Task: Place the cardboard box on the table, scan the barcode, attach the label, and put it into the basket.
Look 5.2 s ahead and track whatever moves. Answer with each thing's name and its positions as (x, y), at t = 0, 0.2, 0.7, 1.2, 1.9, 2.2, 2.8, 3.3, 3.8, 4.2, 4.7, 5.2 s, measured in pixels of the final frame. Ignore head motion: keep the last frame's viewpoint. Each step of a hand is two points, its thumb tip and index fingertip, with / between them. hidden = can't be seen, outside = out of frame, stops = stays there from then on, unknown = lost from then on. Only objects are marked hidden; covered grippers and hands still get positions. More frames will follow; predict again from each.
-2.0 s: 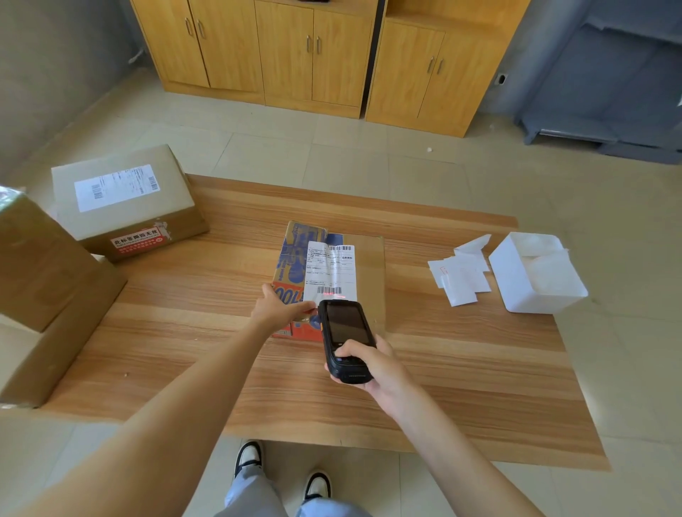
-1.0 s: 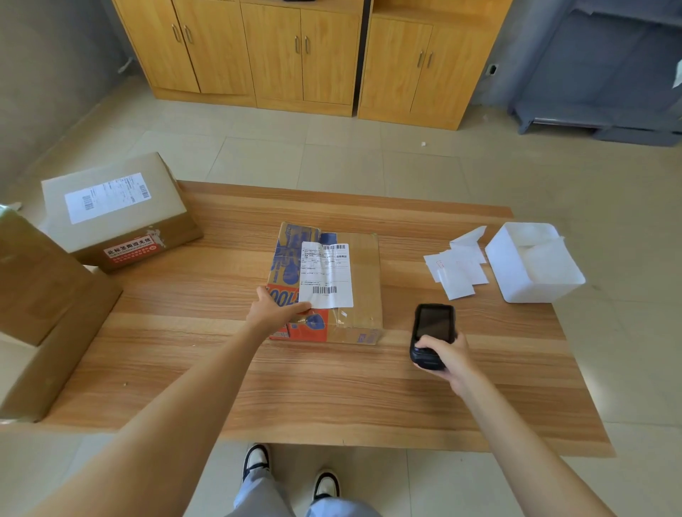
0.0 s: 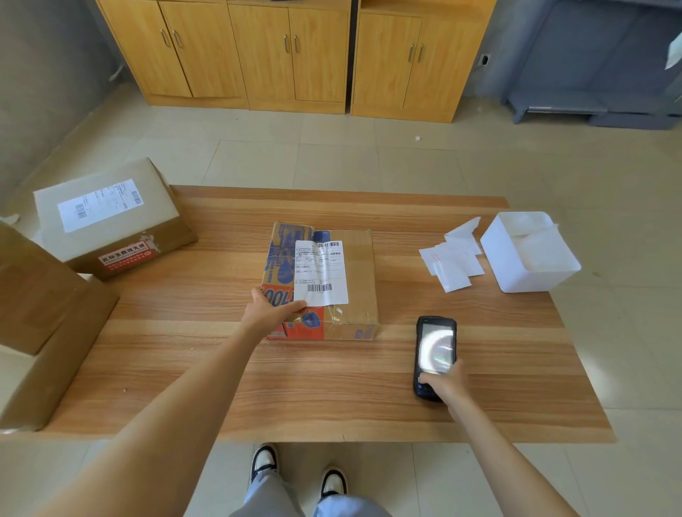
white label with red characters: (453, 275) (453, 275) (453, 275) (453, 275) (453, 275) (453, 275) (458, 261) (474, 202) (455, 156) (444, 188) (446, 193) (447, 197)
left hand: (304, 302)/(271, 296) (305, 302)/(270, 297) (305, 235)/(284, 213) (360, 236)/(347, 214) (422, 263)/(402, 249) (419, 264)/(398, 254) (425, 260)/(407, 247) (445, 189)/(444, 188) (450, 152)/(449, 143) (431, 173)/(432, 165) (444, 165)/(441, 167) (449, 167)/(449, 168)
right hand: (417, 382)/(444, 366) (422, 377)/(457, 354) (358, 258)/(379, 231) (414, 259)/(440, 234) (457, 275)/(467, 259) (447, 281)/(457, 263) (458, 261)/(472, 267) (472, 200)/(491, 210) (454, 175)/(447, 165) (443, 165)/(442, 158) (444, 163)/(440, 171) (448, 169)/(442, 178)

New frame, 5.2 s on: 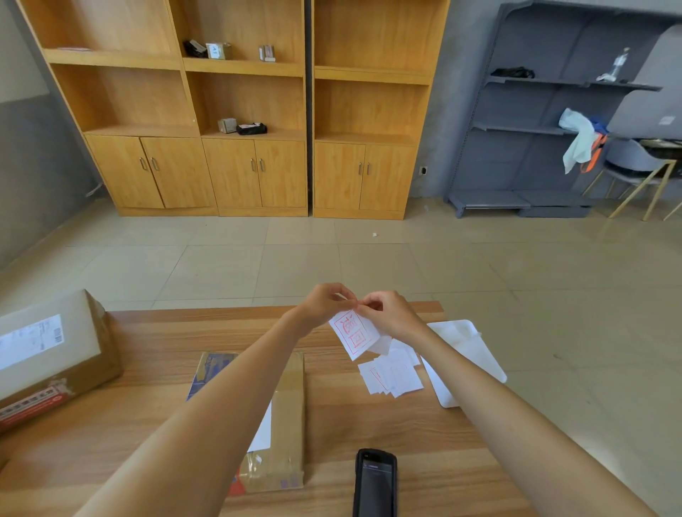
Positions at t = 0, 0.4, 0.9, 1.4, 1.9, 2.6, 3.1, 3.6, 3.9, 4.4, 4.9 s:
white label with red characters: (354, 332) (356, 328) (357, 316) (357, 311) (362, 322) (346, 328) (354, 327) (358, 314) (355, 304) (354, 299) (352, 294)
left hand: (354, 301)/(354, 304) (353, 297)/(353, 301) (352, 295)/(352, 297) (356, 299)/(355, 300) (355, 300)/(352, 303) (349, 305)/(350, 309) (352, 304)/(354, 307) (355, 298)/(351, 298) (348, 290)/(346, 290) (342, 283)/(342, 283) (338, 280)/(335, 281)
right hand: (355, 303)/(353, 309) (374, 313)/(357, 303) (363, 316)/(353, 300) (359, 313)/(357, 305) (363, 305)/(354, 307) (350, 305)/(354, 306) (354, 306)/(356, 308) (368, 310)/(374, 314) (386, 318)/(389, 320) (389, 314)/(390, 317) (382, 307)/(385, 308)

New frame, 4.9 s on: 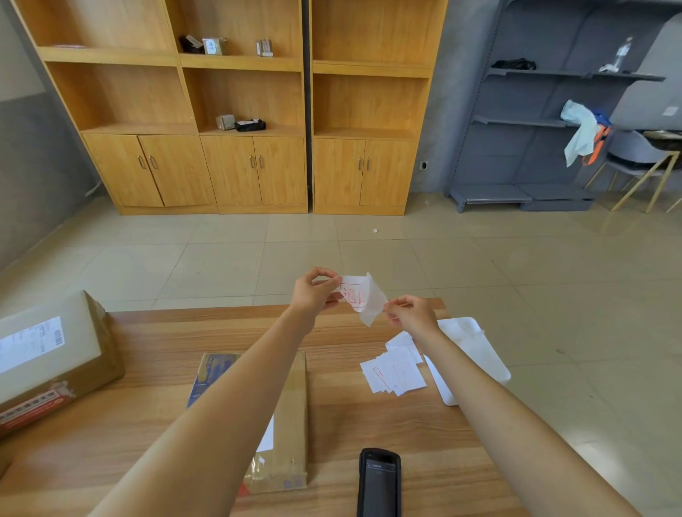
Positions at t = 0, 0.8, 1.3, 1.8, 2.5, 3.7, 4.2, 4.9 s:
white label with red characters: (354, 293) (341, 280) (335, 270) (376, 312) (427, 335) (324, 347) (299, 392) (286, 446)
translucent label backing paper: (374, 302) (379, 299) (392, 292) (434, 315) (467, 358) stops
left hand: (339, 279)/(336, 280) (326, 261)/(325, 262) (312, 263)/(308, 265) (364, 296)/(361, 296) (415, 315)/(416, 317) (305, 333)/(304, 335) (273, 402)/(273, 386) (257, 447)/(257, 429)
right hand: (384, 306)/(387, 307) (400, 305)/(400, 305) (413, 311)/(411, 309) (453, 333)/(450, 333) (484, 359)/(491, 357) (343, 338)/(344, 334) (317, 382)/(317, 379) (302, 438)/(303, 430)

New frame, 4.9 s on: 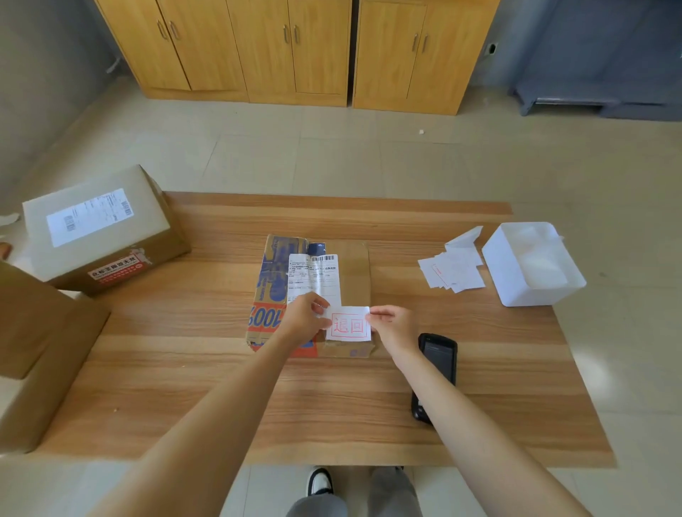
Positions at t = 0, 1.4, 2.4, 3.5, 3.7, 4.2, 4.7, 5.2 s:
cardboard box with blue and orange print: (311, 294) (311, 294) (311, 294) (312, 296) (311, 292) (302, 232) (268, 224) (209, 262)
white label with red characters: (348, 324) hidden (349, 320) (351, 325) (353, 322) (349, 262) (325, 247) (284, 267)
left hand: (327, 321)/(325, 306) (342, 323)/(345, 289) unknown
right hand: (369, 317)/(369, 311) (345, 319)/(349, 293) unknown

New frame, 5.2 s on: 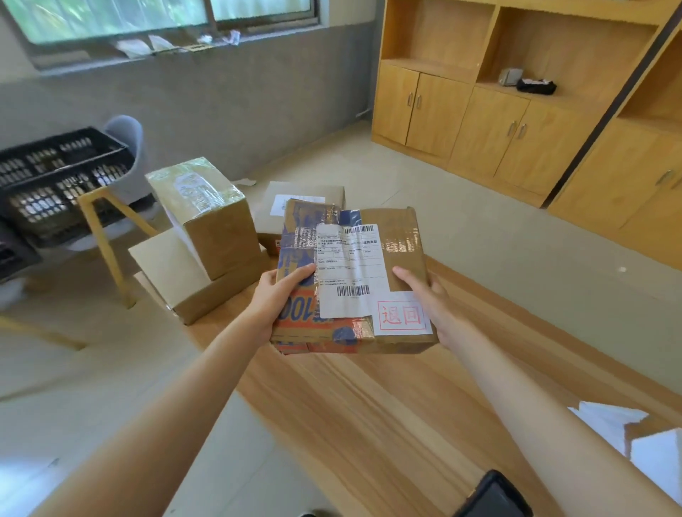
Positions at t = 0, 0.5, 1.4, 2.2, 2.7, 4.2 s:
cardboard box with blue and orange print: (352, 277) (221, 295) outside outside outside (30, 115)
white label with red characters: (401, 313) (281, 316) (5, 282) outside outside (55, 115)
left hand: (316, 265)/(297, 273) (164, 303)/(149, 317) outside outside outside (2, 113)/(1, 131)
right hand: (394, 269)/(402, 270) (262, 275)/(278, 271) outside/(32, 246) outside outside/(9, 143) (41, 102)/(57, 109)

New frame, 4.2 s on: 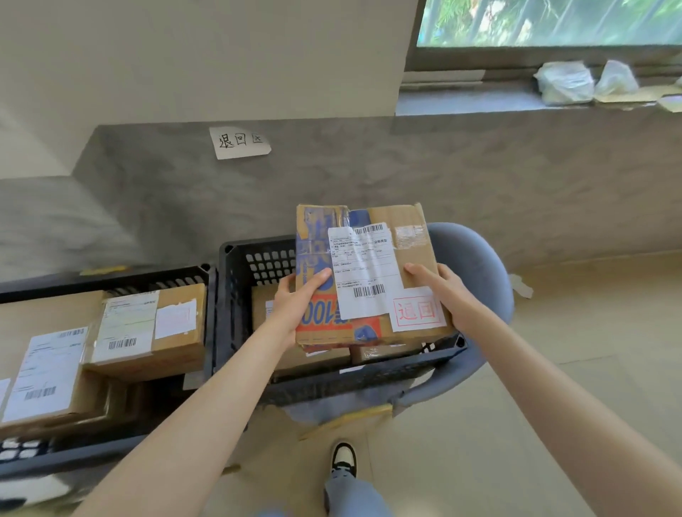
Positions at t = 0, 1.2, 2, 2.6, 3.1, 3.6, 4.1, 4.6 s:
cardboard box with blue and orange print: (368, 275) (375, 293) stops
white label with red characters: (416, 309) (407, 316) (399, 318) (400, 322) (407, 316) (407, 316) (407, 316) hidden
left hand: (327, 272)/(304, 275) (353, 296)/(336, 301) (355, 297)/(339, 304) (356, 299)/(340, 306) (350, 287)/(329, 284) (350, 237)/(337, 224) (390, 372)/(393, 324) unknown
right hand: (405, 267)/(416, 267) (398, 290)/(413, 283) (394, 296)/(414, 284) (396, 298)/(412, 292) (398, 285)/(417, 275) (423, 257)/(441, 254) (518, 469)/(568, 465) unknown

